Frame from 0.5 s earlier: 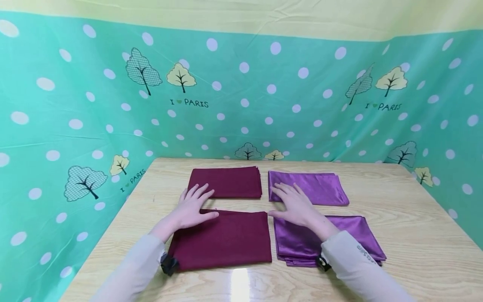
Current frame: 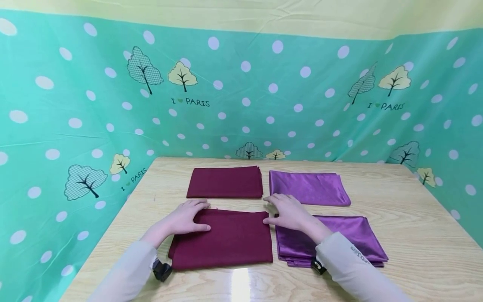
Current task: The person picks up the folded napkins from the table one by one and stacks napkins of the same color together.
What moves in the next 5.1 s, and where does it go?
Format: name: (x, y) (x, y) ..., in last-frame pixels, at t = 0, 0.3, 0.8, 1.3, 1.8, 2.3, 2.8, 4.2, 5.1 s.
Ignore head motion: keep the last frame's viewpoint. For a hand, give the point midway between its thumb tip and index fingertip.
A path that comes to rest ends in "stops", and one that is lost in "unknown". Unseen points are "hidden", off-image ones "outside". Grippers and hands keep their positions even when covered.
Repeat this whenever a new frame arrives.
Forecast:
folded maroon napkin: (223, 238) (223, 238) (223, 238) (223, 240) (224, 239) (224, 239) (224, 237) (226, 230) (228, 223)
left hand: (206, 217) (202, 221) (202, 226) (201, 228) (197, 226) (195, 224) (192, 222) (194, 213) (194, 205)
right hand: (261, 210) (259, 214) (258, 218) (256, 220) (256, 221) (257, 221) (256, 218) (256, 206) (258, 199)

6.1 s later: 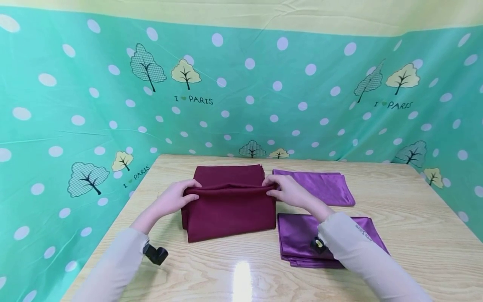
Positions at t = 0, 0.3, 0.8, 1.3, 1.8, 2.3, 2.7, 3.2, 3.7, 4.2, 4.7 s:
folded maroon napkin: (230, 211) (230, 208) (230, 201) (229, 194) (228, 187) (226, 181) (225, 177) stops
left hand: (197, 195) (196, 191) (196, 186) (195, 179) (193, 172) (193, 164) (194, 159) (196, 157) stops
right hand: (262, 191) (262, 189) (261, 184) (260, 179) (257, 174) (256, 168) (254, 165) (254, 161) (256, 159) stops

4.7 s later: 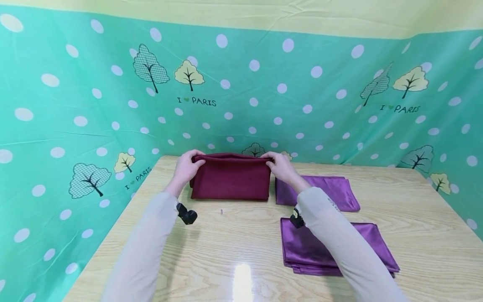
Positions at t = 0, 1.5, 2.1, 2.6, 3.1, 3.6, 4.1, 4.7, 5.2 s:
left hand: (201, 157) (203, 163) (204, 163) (205, 162) (203, 163) (202, 166) (211, 171) (230, 175) (255, 187)
right hand: (261, 160) (262, 164) (263, 164) (265, 166) (266, 167) (267, 170) (269, 173) (275, 180) (284, 192)

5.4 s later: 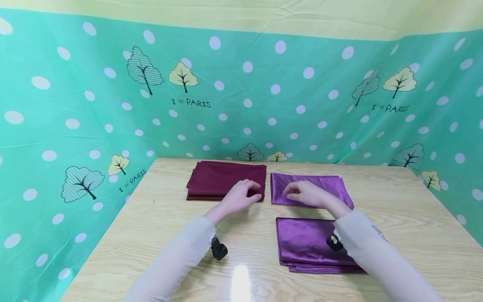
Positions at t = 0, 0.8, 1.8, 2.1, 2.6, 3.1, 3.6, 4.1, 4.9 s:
left hand: (258, 192) (286, 216) (291, 225) (290, 226) stops
right hand: (284, 196) (306, 215) (334, 227) (343, 229) (351, 230) (355, 231) stops

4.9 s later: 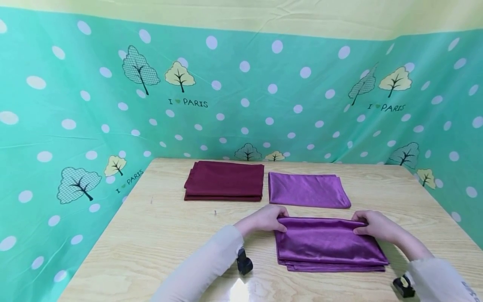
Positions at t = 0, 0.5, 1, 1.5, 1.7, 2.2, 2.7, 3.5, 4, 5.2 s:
folded purple satin napkin: (328, 244) (328, 243) (327, 241) (324, 236) (323, 233) (321, 225) (319, 217) (317, 205) (315, 199) (315, 191)
left hand: (285, 228) (285, 226) (283, 224) (281, 217) (281, 214) (280, 206) (279, 201) (279, 190) (278, 184) (277, 175)
right hand: (352, 232) (353, 228) (354, 225) (354, 218) (354, 215) (355, 207) (354, 201) (355, 192) (352, 186) (351, 178)

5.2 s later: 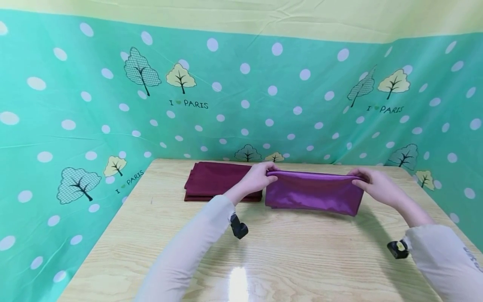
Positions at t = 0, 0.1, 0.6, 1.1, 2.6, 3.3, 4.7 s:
right hand: (350, 179) (350, 178) (350, 175) (349, 174) (342, 171) stops

